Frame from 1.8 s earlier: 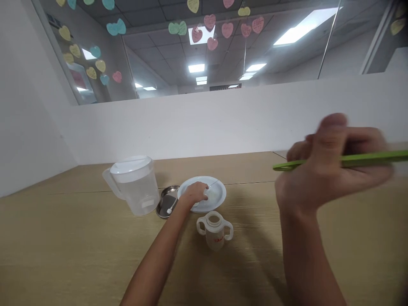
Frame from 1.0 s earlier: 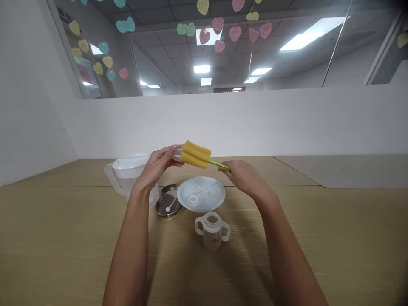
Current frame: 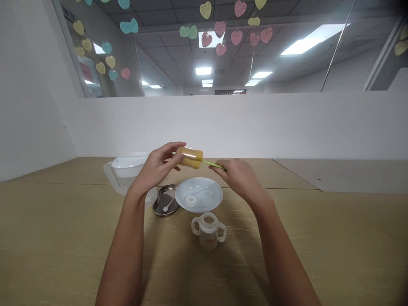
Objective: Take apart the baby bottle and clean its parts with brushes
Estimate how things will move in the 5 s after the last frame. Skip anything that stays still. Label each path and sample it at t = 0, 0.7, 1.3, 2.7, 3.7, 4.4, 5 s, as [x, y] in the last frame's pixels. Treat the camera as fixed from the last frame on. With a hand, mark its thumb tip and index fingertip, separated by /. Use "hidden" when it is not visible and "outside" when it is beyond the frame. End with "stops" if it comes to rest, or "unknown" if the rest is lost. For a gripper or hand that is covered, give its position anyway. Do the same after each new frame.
yellow sponge brush with green handle: [203, 161] [205, 164] [217, 156] [211, 159] [213, 166] stops
clear plastic bottle cap: [189, 156] [188, 162] [165, 174] [168, 198] stops
clear silicone bottle nipple: [209, 195] [209, 195] [209, 195] [206, 189] [192, 159] stops
left hand: [185, 154]/[188, 147] [189, 150]/[192, 160] [168, 178]/[169, 168] [207, 190]/[209, 186] [189, 155]/[189, 154] [185, 161]/[191, 158] [189, 157]/[188, 155]
right hand: [211, 167]/[221, 177] [213, 169]/[226, 180] [225, 163]/[239, 176] [220, 166]/[232, 178] [222, 172]/[236, 181] stops

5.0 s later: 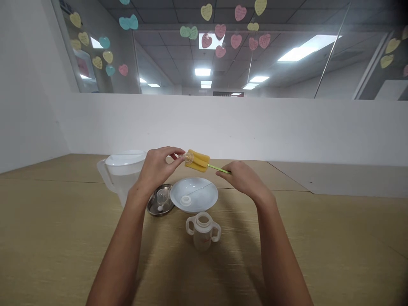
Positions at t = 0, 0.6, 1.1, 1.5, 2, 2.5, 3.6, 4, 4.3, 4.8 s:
clear silicone bottle nipple: [188, 158] [187, 162] [189, 162] [191, 162] [190, 163] [189, 163] [161, 196] [156, 202] stops
left hand: [185, 157]/[185, 154] [186, 156]/[175, 166] [189, 159]/[180, 166] [190, 165]/[188, 163] [191, 165]/[189, 162] [191, 161]/[182, 164] unknown

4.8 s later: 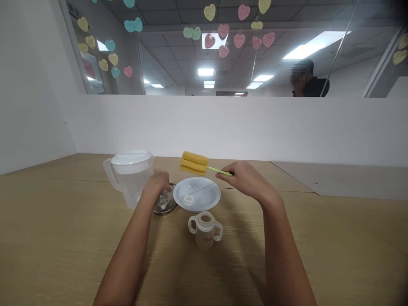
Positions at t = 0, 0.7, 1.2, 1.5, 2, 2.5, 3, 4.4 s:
yellow sponge brush with green handle: [207, 167] [211, 166] [212, 173] [210, 173] [208, 172] [207, 174] [208, 174] [204, 179]
white bottle collar ring: [189, 200] [191, 187] [195, 168] [193, 172] [190, 167] [194, 169] [196, 169] [187, 177]
left hand: [172, 192]/[170, 186] [193, 188]/[190, 181] [194, 172]/[195, 164] [192, 181]/[195, 166] [192, 177]/[194, 162] [196, 181]/[197, 165] [198, 181]/[197, 166] [189, 186]/[192, 171]
right hand: [219, 175]/[234, 183] [222, 175]/[238, 180] [221, 176]/[229, 184] [217, 178]/[234, 186] [213, 181]/[232, 192] [213, 183]/[234, 192] [212, 183]/[234, 191] [213, 190]/[231, 194]

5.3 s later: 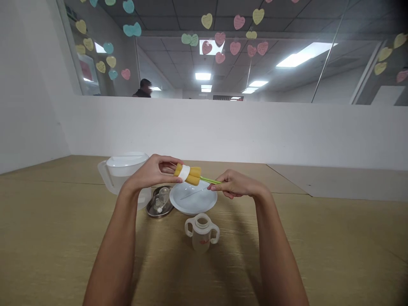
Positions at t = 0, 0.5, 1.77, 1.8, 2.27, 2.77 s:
yellow sponge brush with green handle: [201, 178] [201, 178] [200, 175] [202, 174] [215, 172] [215, 176]
white bottle collar ring: [184, 173] [184, 172] [171, 172] [172, 172] [161, 188] [158, 202]
left hand: [183, 181]/[185, 166] [185, 180]/[186, 166] [182, 181]/[184, 146] [182, 181]/[184, 147] [159, 194]/[165, 181] [161, 201]/[159, 197]
right hand: [210, 190]/[229, 194] [211, 190]/[230, 194] [210, 184]/[225, 190] [210, 185]/[224, 191] [225, 182]/[239, 187] [224, 185]/[235, 189]

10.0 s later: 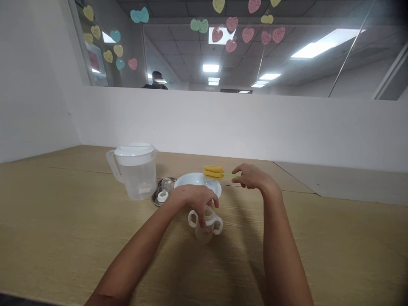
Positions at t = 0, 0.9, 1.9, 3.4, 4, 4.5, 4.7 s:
yellow sponge brush with green handle: [223, 173] [234, 169] [227, 194] [205, 165] [210, 173] [207, 170] [203, 171]
baby bottle with two handles: [205, 224] [205, 223] [206, 222] [181, 159] [198, 164] [203, 167] [194, 166]
left hand: [203, 229]/[217, 210] [203, 227]/[212, 207] [177, 196]/[182, 178] [192, 165]/[189, 151] [197, 167]/[205, 158] [202, 173]/[209, 162] [194, 172]/[200, 159]
right hand: [233, 182]/[234, 173] [234, 175]/[235, 181] [226, 203]/[227, 204] [217, 173]/[216, 182] [216, 178]/[218, 187] [210, 174]/[211, 177] [208, 175]/[210, 174]

